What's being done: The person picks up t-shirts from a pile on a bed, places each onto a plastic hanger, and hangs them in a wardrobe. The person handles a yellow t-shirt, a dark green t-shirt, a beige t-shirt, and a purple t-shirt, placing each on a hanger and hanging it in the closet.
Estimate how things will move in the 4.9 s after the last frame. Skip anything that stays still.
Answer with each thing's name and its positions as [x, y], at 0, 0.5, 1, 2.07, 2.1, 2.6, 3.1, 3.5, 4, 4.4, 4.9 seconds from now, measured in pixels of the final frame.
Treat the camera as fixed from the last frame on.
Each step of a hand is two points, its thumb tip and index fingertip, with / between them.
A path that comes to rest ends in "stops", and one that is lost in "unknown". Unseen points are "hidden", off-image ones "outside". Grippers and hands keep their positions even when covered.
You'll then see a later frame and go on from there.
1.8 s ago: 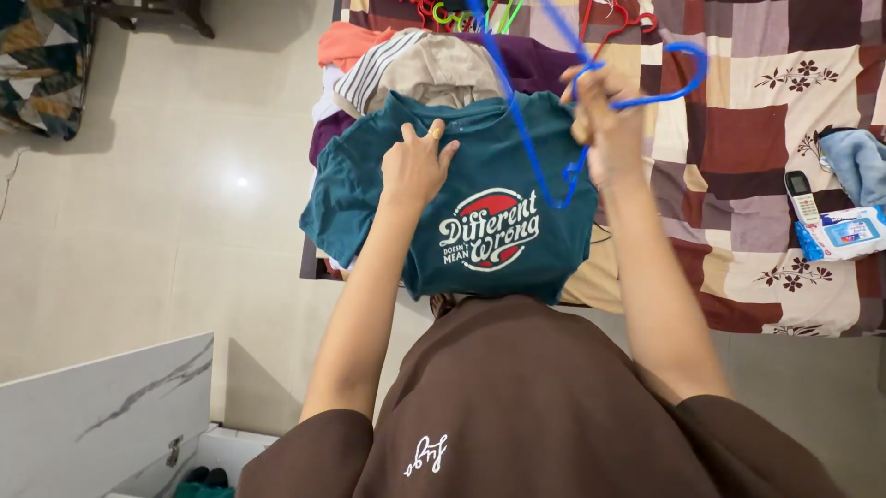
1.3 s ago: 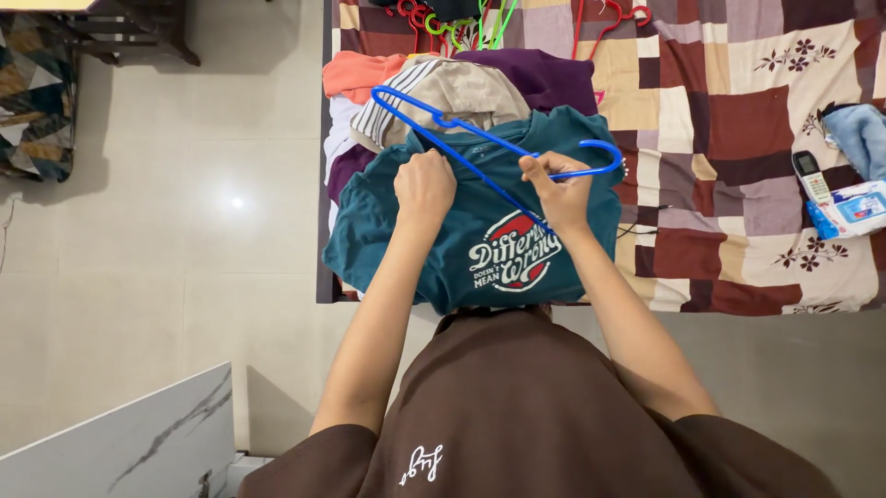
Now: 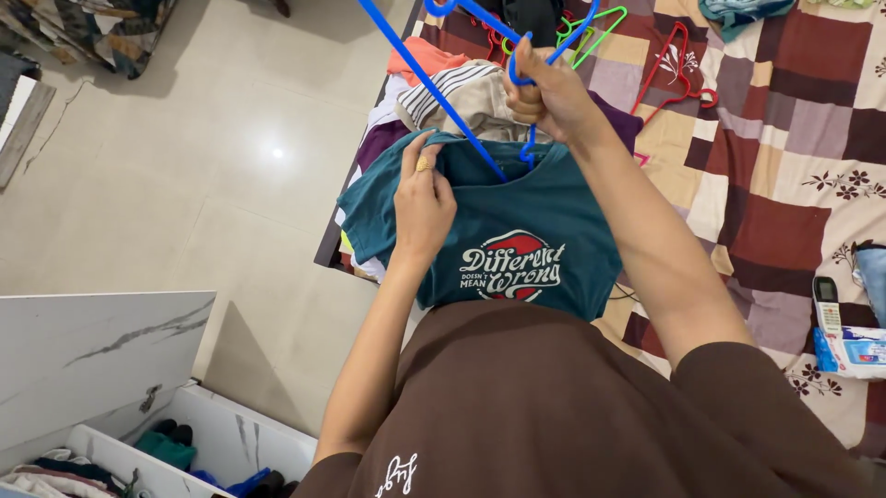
dark green printed t-shirt: [491, 228] [484, 232] [486, 232] [497, 230] [497, 231] [497, 246] [474, 280] [444, 305] [357, 394] [261, 408] [94, 405]
blue plastic hanger: [485, 69] [456, 153] [483, 125] [528, 145] [525, 146] [499, 147] [427, 179] [341, 237] [243, 351] [113, 378] outside
left hand: [435, 173]/[441, 141] [415, 169]/[415, 142] [406, 170]/[401, 143] [399, 167]/[409, 150] [399, 166]/[410, 150] [458, 161]/[456, 139] [368, 213]/[352, 226] [289, 289]/[276, 321] [220, 379]/[216, 416] [83, 420]/[83, 465] outside
right hand: [528, 43]/[523, 96] [474, 138]/[500, 153] [519, 94]/[507, 94] [546, 154]/[549, 159] [545, 157]/[548, 161] [475, 167]/[480, 161] [487, 170]/[501, 111] [460, 163]/[448, 142] [308, 327]/[287, 312] [216, 270]/[190, 238] [103, 240]/[34, 204]

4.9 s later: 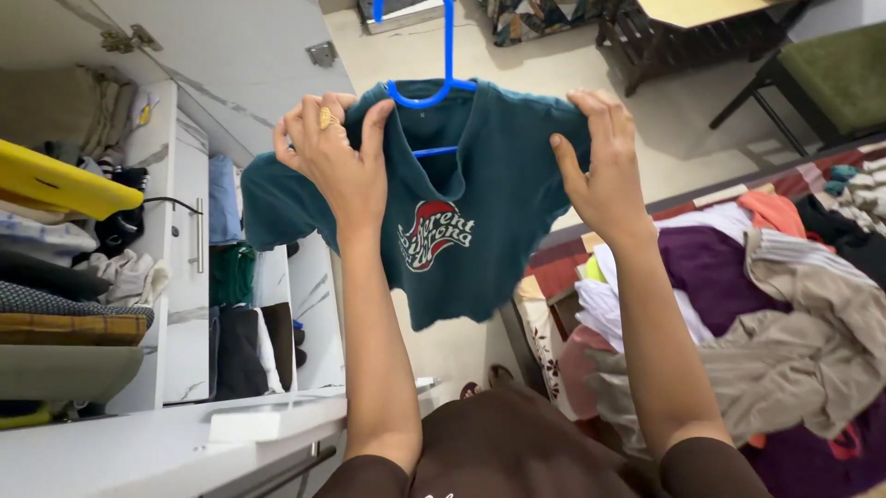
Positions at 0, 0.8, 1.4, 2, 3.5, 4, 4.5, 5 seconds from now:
dark green printed t-shirt: [443, 208] [463, 122] [432, 94] [327, 14] outside outside outside outside
blue plastic hanger: [432, 102] [429, 42] [393, 24] outside hidden hidden hidden hidden
yellow t-shirt: [62, 183] [62, 183] [62, 183] [62, 183] outside outside outside outside
left hand: [390, 97]/[361, 110] [386, 71]/[370, 79] [357, 26]/[350, 22] outside unknown
right hand: [555, 139]/[571, 94] [533, 22]/[539, 19] [488, 34]/[489, 30] outside unknown

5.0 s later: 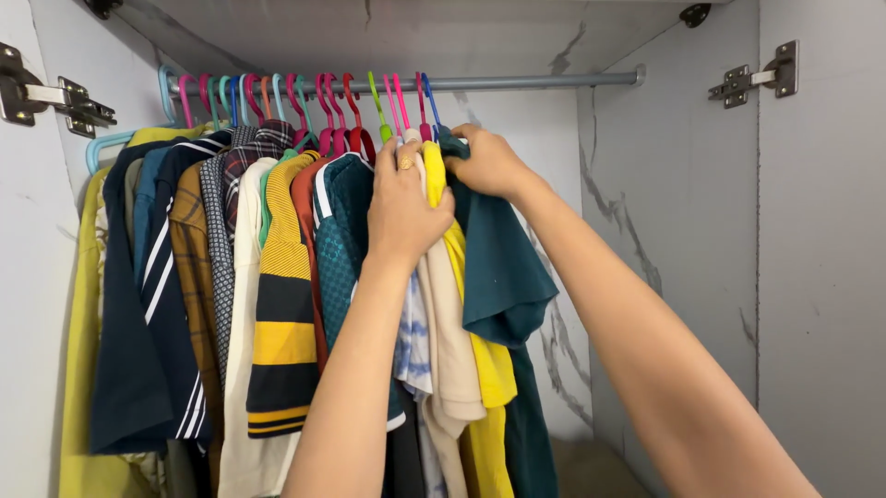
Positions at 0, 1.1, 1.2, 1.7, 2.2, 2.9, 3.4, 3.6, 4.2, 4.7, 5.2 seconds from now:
dark green printed t-shirt: [501, 284] [480, 304] [484, 312] [491, 330] [491, 330] [491, 330] hidden hidden hidden hidden hidden
blue plastic hanger: [436, 122] [471, 135] [471, 135] [471, 135] [471, 135] hidden hidden hidden hidden hidden hidden
yellow t-shirt: [482, 346] [474, 391] [474, 399] [481, 447] [481, 447] [481, 447] hidden hidden hidden hidden hidden
left hand: [443, 190]/[415, 138] [423, 211]/[412, 156] [433, 198]/[415, 157] [443, 249]/[436, 225] [555, 269]/[555, 246] [824, 396]/[811, 394] outside outside unknown
right hand: [452, 153]/[452, 136] [445, 250]/[449, 230] [465, 285]/[454, 258] [513, 365]/[506, 339] [589, 383]/[574, 346] outside outside unknown

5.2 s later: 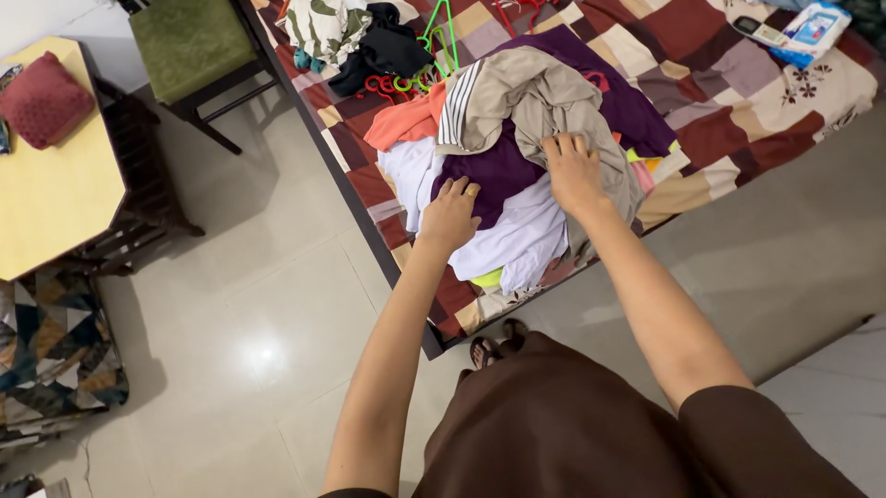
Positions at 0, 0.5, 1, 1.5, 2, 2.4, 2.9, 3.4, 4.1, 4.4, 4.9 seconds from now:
beige t-shirt with striped shoulders: [554, 125] [554, 125] [538, 123] [527, 148] [536, 123] [516, 160] [494, 230] [510, 217] [602, 172] [595, 144] [618, 164]
left hand: [476, 223]/[475, 187] [475, 227]/[477, 188] [515, 169]/[458, 151] [513, 179]/[466, 161] [479, 150]/[472, 156] [481, 166]/[457, 163] [429, 246]/[389, 237] [446, 262]/[385, 260] [487, 197]/[488, 181] [499, 151]/[495, 160] [612, 92]/[647, 3]
right hand: [556, 167]/[545, 143] [542, 158]/[551, 132] [554, 141]/[572, 87] [554, 119]/[563, 96] [567, 140]/[561, 122] [591, 181]/[583, 158] [556, 207]/[533, 201] [623, 79]/[616, 91] [759, 23]/[732, 13] outside [646, 193]/[622, 174]

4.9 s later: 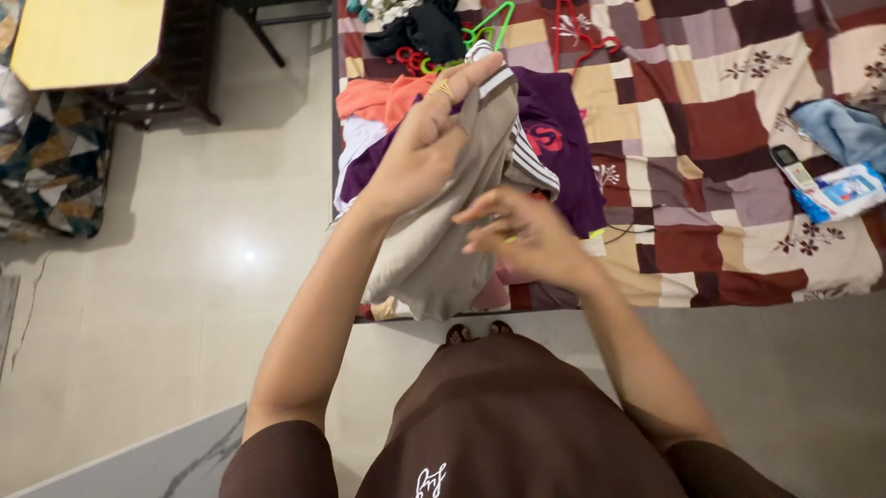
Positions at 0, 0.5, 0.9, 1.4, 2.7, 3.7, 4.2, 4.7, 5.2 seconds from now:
beige t-shirt with striped shoulders: [450, 208] [589, 215] outside outside [654, 219] [599, 232] [723, 203] [863, 273] outside
left hand: [456, 138]/[495, 65] [635, 117]/[716, 44] outside outside [636, 204]/[633, 196] [604, 218]/[610, 203] [679, 248]/[672, 209] [785, 235]/[785, 208] [682, 268]/[663, 247]
right hand: [479, 245]/[475, 221] [615, 189]/[608, 184] [849, 178]/outside outside [644, 245]/[643, 240] [576, 271]/[573, 270] [689, 205]/[677, 204] [813, 238]/[791, 203] outside

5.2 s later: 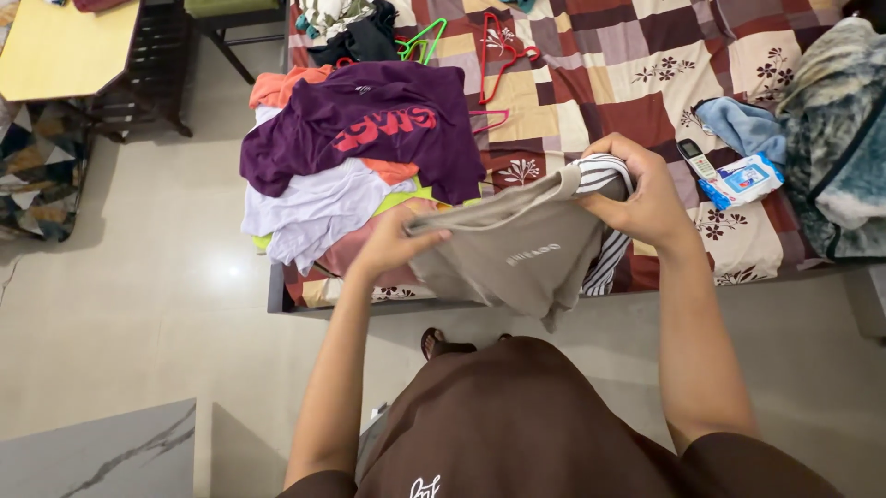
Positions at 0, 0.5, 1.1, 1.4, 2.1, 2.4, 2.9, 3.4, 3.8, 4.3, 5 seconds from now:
beige t-shirt with striped shoulders: [519, 249] [434, 281] [413, 255] [399, 247] [334, 166] [336, 190] [349, 192] [367, 212] [447, 222] stops
purple Levi's t-shirt: [371, 127] [371, 127] [371, 127] [371, 127] [371, 127] [371, 127] [371, 127] [368, 128] [383, 156] [387, 185] [383, 183]
pink plastic hanger: [489, 120] [489, 120] [489, 120] [489, 120] [489, 120] [489, 120] [489, 120] [489, 120] [489, 120] [452, 127] [460, 152]
left hand: [447, 236]/[439, 221] [358, 261]/[347, 249] [263, 229]/[239, 243] [237, 243]/[209, 272] [159, 90]/[121, 78] [274, 105]/[269, 59] [359, 148]/[354, 115] [424, 111]/[417, 93] [454, 96]/[441, 110] [448, 111]/[446, 121] [452, 114]/[448, 121]
right hand: [581, 197]/[587, 173] [555, 173]/[547, 162] [564, 167]/[548, 144] [550, 147]/[535, 146] [494, 79]/[499, 71] [409, 154]/[410, 110] [397, 178]/[394, 133] [437, 139]/[440, 136] [482, 149]/[488, 145] [474, 161]/[470, 151] [481, 175]/[480, 171]

